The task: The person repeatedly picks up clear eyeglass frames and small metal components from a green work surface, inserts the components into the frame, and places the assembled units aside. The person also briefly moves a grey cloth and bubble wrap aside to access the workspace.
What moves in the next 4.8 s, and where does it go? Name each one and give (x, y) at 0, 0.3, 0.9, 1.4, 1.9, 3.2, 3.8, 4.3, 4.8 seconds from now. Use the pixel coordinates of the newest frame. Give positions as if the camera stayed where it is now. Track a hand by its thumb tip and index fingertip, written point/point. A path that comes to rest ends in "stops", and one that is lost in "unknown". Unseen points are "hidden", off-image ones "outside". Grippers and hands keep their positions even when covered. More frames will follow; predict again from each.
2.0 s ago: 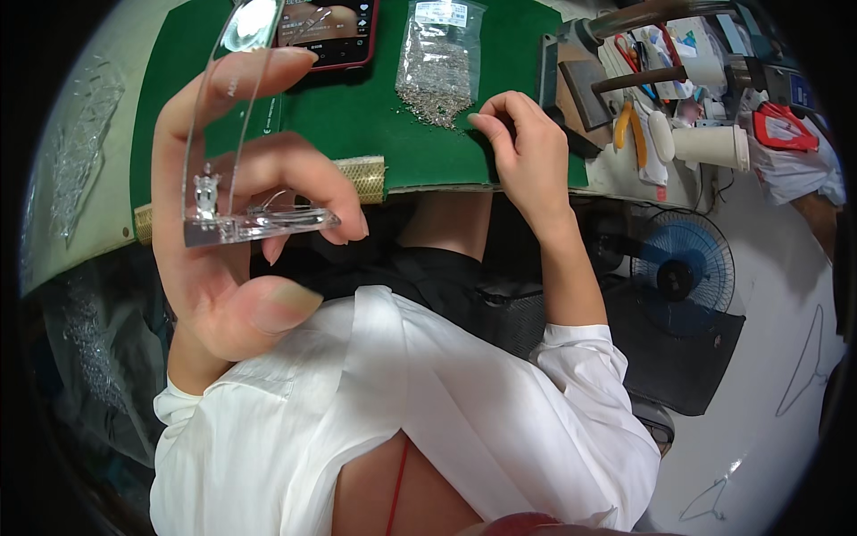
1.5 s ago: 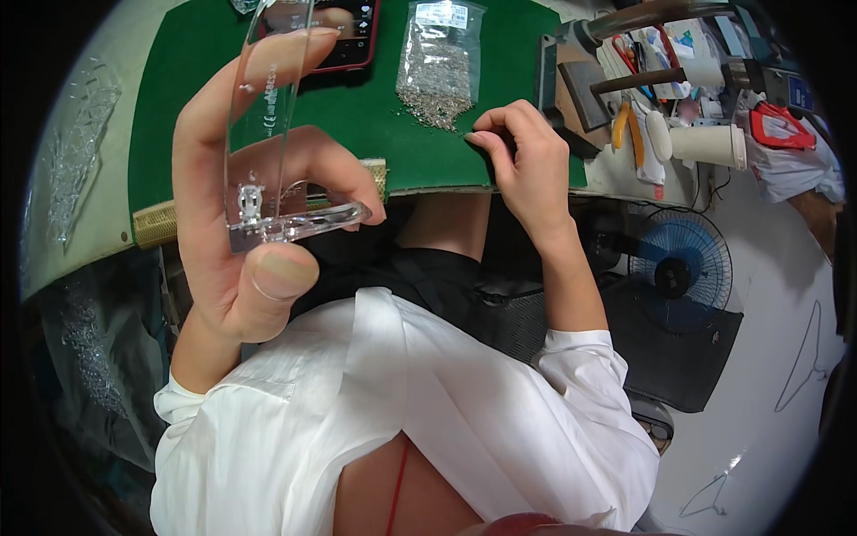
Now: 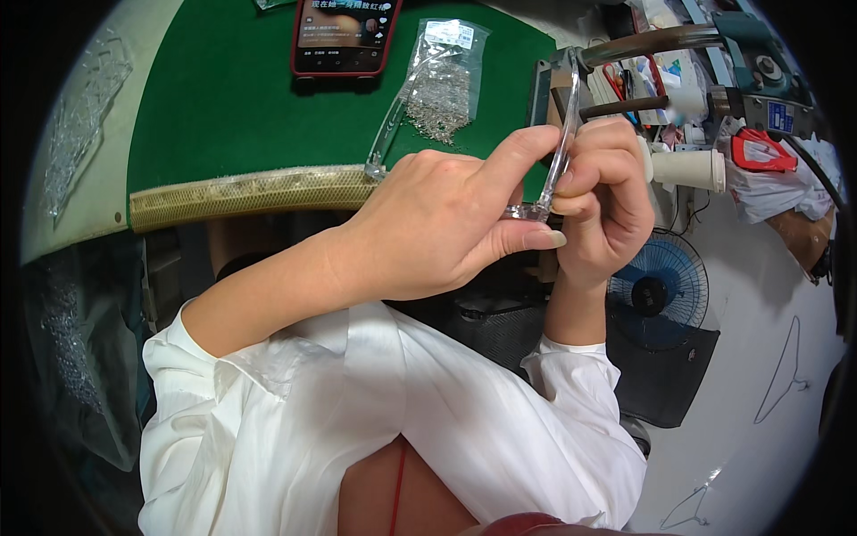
clear eyeglass frame: (516, 208) (519, 207) (477, 123) (516, 189) (525, 200) (643, 128) (667, 108) (667, 106) (67, 269)
press lever with red knob: (817, 167) (817, 167) (817, 167) (817, 167) (817, 167) (817, 167) (817, 167) (828, 207) hidden
left hand: (529, 231)/(546, 134) (541, 233)/(545, 131) (506, 164)/(483, 33) (549, 224)/(528, 118) (552, 238)/(542, 129) (612, 142)/(594, 131) (647, 126)/(624, 114) (645, 125)/(627, 116) (58, 270)/(74, 254)
right hand: (549, 197)/(560, 175) (548, 190)/(565, 173) (477, 155)/(483, 152) (566, 163)/(563, 161) (555, 188)/(561, 175) (680, 137)/(661, 118) (778, 172)/(779, 154) unknown

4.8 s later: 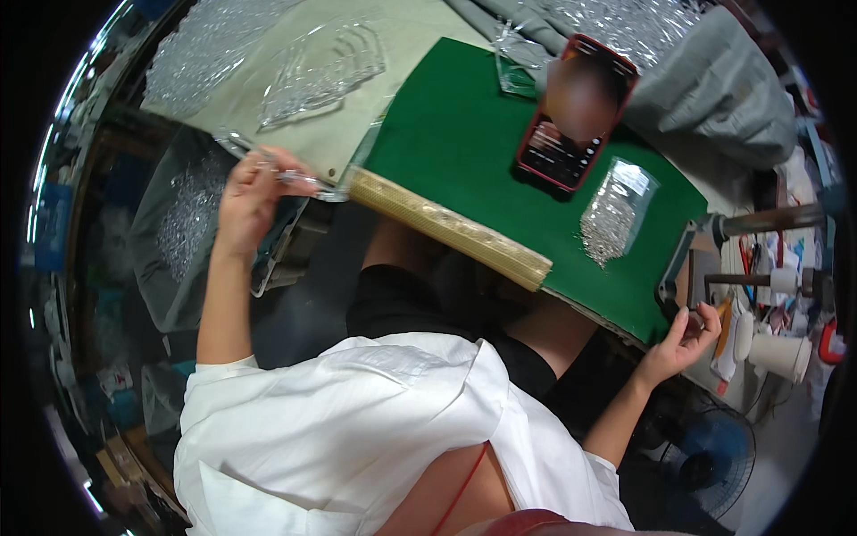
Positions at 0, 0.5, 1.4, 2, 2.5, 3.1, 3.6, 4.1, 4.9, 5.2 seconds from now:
clear eyeglass frame: (279, 172) (302, 105) hidden hidden hidden hidden hidden hidden hidden hidden
stack of clear eyeglass frames: (321, 74) (321, 74) outside outside hidden hidden hidden hidden hidden hidden
grey cloth: (710, 100) (710, 100) (710, 100) (710, 100) (710, 100) (710, 100) (682, 133) (665, 111) (642, 64) (642, 64)
tangled pile of clear eyeglass frames: (629, 27) (629, 27) (629, 27) (629, 27) (629, 27) (629, 27) (635, 18) (636, 21) (656, 59) (671, 85)
left hand: (270, 165)/(292, 168) (286, 120)/(306, 139) outside outside (534, 83)/(560, 52) (559, 13)/(557, 7) (586, 34)/(578, 21) (615, 9)/(602, 4) (664, 65)/(639, 35) (663, 74)/(661, 45)
right hand: (687, 312)/(701, 305) (682, 299)/(688, 293) (660, 298)/(668, 290) (654, 292)/(664, 284) (649, 291)/(661, 283) (693, 119)/(686, 88) (704, 187)/(716, 183) (755, 127)/(753, 127) (744, 121)/(749, 138) (748, 100)/(744, 122)

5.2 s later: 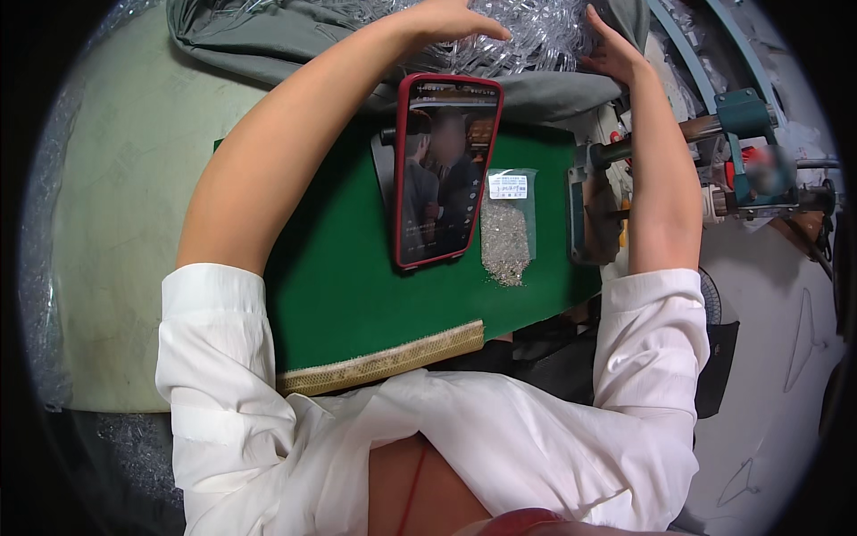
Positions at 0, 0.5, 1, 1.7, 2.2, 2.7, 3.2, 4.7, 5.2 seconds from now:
grey cloth: (522, 94) (522, 94) (522, 94) (522, 94) (583, 140) (581, 101) (519, 102) stops
tangled pile of clear eyeglass frames: (495, 33) (488, 45) (476, 13) (367, 3) outside outside (461, 28) outside (193, 59)
left hand: (497, 37)/outside (497, 41)/outside outside (248, 5)/outside outside (482, 111)/(537, 98) (471, 9)/(515, 8) unknown
right hand: (588, 14)/(578, 29) (587, 12)/(577, 35) outside (455, 15)/(515, 25) (604, 17)/(598, 20) (554, 133)/(556, 127) (568, 61)/(560, 55) unknown

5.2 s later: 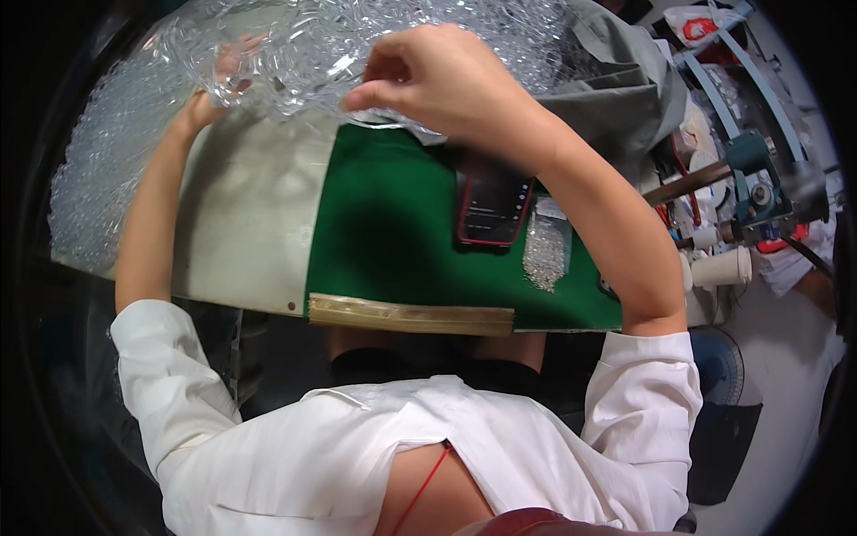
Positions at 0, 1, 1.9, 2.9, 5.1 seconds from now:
grey cloth: (609, 100) (621, 118) (636, 141) stops
tangled pile of clear eyeglass frames: (341, 54) (390, 74) (380, 67) (433, 183) (433, 183)
left hand: (253, 79)/(258, 52) (306, 14)/(317, 6) (318, 28)/outside outside/(407, 534) outside
right hand: (358, 113)/(382, 90) (590, 157)/(603, 143) (411, 229)/(396, 161) (591, 340)/(579, 338) (502, 365)/(495, 357)

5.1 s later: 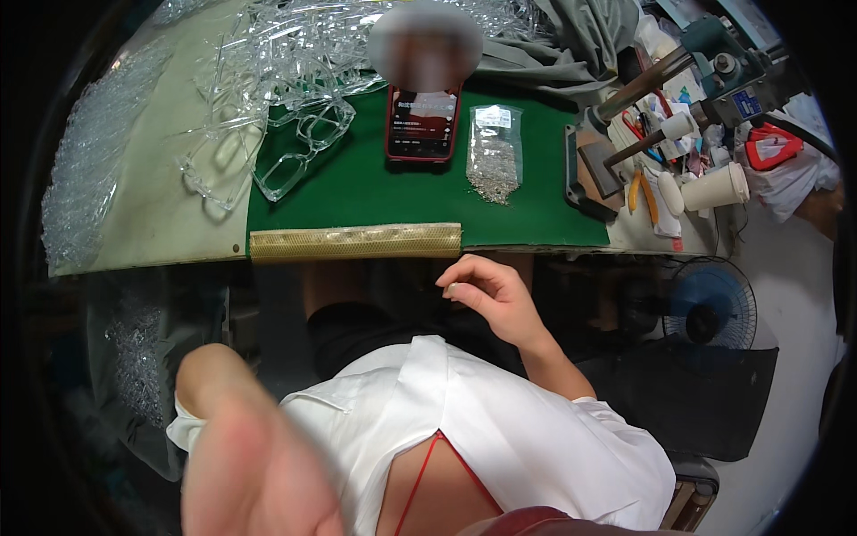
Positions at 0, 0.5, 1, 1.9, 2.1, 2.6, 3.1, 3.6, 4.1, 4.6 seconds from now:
clear eyeglass frame: (295, 114) (309, 117) (289, 180) (399, 234) (409, 235) (431, 250) (541, 243) stops
left hand: outside (320, 125)/(307, 119) (230, 92)/(300, 65) (416, 278)/(407, 195) (425, 286)/(402, 187) (451, 291)/(447, 197) (555, 276)/(562, 190) (556, 274)/(569, 195) stops
right hand: (454, 289)/(445, 281) (531, 221)/(527, 218) (521, 253)/(522, 214) (524, 207)/(521, 203) (522, 210)/(521, 206) (514, 211)/(522, 208) (583, 225)/(586, 217) (569, 238)/(581, 225) stops

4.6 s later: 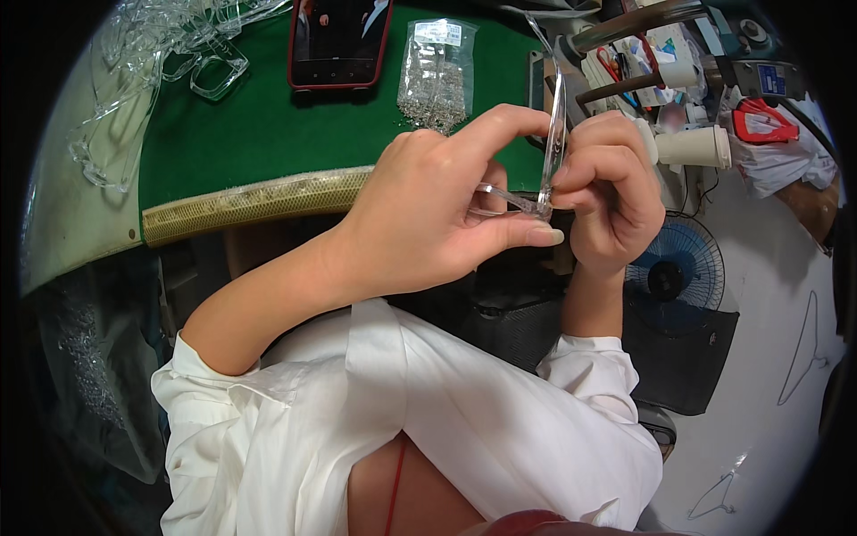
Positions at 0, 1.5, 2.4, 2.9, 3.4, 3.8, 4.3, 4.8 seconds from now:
clear eyeglass frame: (509, 198) (507, 201) (568, 147) (647, 91) (666, 83) (663, 78) (624, 86) (199, 222)
left hand: (522, 234)/(541, 136) (530, 237)/(537, 128) (566, 171)/(586, 80) (611, 110)/(626, 106) (645, 97)/(644, 94) (649, 98)/(651, 94) (601, 103)/(616, 84) (166, 103)/(126, 22)
right hand: (541, 192)/(560, 171) (554, 192)/(560, 168) (614, 164)/(585, 118) (687, 107)/(667, 95) (700, 89)/(691, 90) (812, 206)/(809, 187) (691, 119)/(695, 107) (483, 151)/(478, 136)

